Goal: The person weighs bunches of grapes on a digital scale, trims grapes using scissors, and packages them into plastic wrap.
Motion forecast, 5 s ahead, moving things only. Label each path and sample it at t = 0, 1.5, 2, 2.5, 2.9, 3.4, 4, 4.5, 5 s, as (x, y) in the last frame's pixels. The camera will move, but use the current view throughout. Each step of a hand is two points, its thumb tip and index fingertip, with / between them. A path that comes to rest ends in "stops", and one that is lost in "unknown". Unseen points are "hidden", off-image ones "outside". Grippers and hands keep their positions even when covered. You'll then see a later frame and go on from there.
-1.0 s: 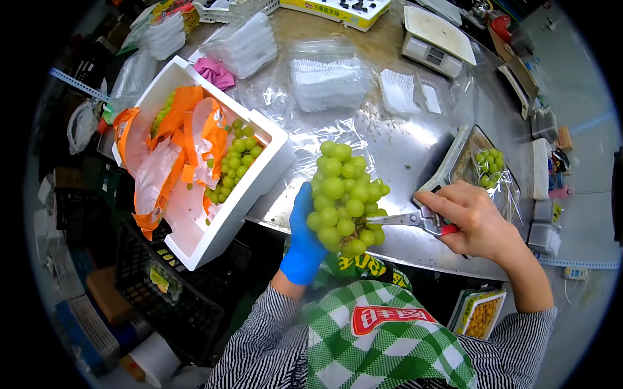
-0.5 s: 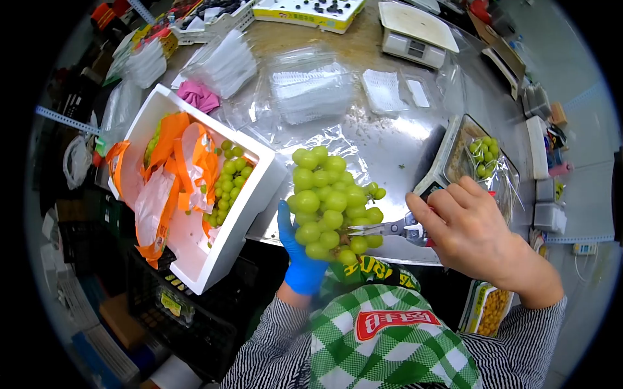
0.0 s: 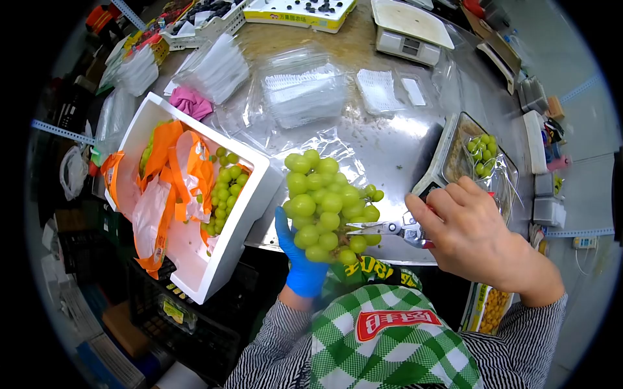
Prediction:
large bunch of green grapes: (326, 206) (350, 201) (339, 200) (345, 200) (352, 199) (342, 199) (336, 206) (334, 217) (315, 218)
red-handled scissors: (407, 229) (395, 218) (393, 212) (392, 212) (395, 213) (388, 210) (381, 223) (380, 230) (368, 227)
left hand: (278, 210)/(310, 185) (338, 219)/(318, 178) (337, 223)/(304, 181) (343, 221)/(309, 181) (350, 219)/(316, 179) (340, 220)/(308, 182) (331, 227)/(300, 189) (332, 241)/(300, 198) (299, 233)/(283, 199)
right hand: (434, 231)/(419, 200) (374, 227)/(393, 201) (366, 226)/(381, 199) (371, 226)/(379, 200) (375, 227)/(385, 200) (371, 228)/(379, 199) (364, 234)/(373, 207) (361, 247)/(372, 213) (346, 245)/(356, 208)

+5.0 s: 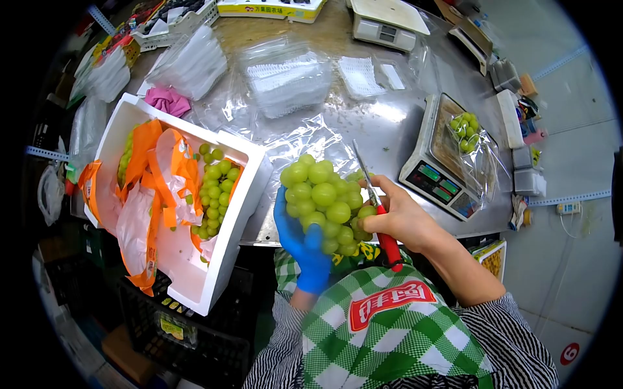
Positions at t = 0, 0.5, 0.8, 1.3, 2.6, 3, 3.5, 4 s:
large bunch of green grapes: (324, 202) (285, 199) (280, 203) (297, 198) (324, 193) (333, 195) (319, 196) (313, 205)
red-handled scissors: (378, 205) (350, 169) (236, 129) (386, 215) (394, 202) (393, 205) (415, 196) (409, 190)
single green grape: (367, 213) (334, 184) (162, 162) hidden hidden hidden hidden hidden
left hand: (312, 219)/(285, 188) (250, 214)/(254, 187) (236, 212)/(260, 184) (252, 211)/(265, 177) (271, 202)/(300, 178) (280, 202)/(312, 182) (266, 198)/(299, 171) (258, 203)/(291, 175)
right hand: (361, 225)/(361, 189) (327, 197)/(318, 160) (217, 167)/(198, 110) (405, 217)/(380, 186) (410, 203)/(391, 177) (407, 207)/(391, 181) (418, 208)/(408, 177) (395, 215)/(397, 179)

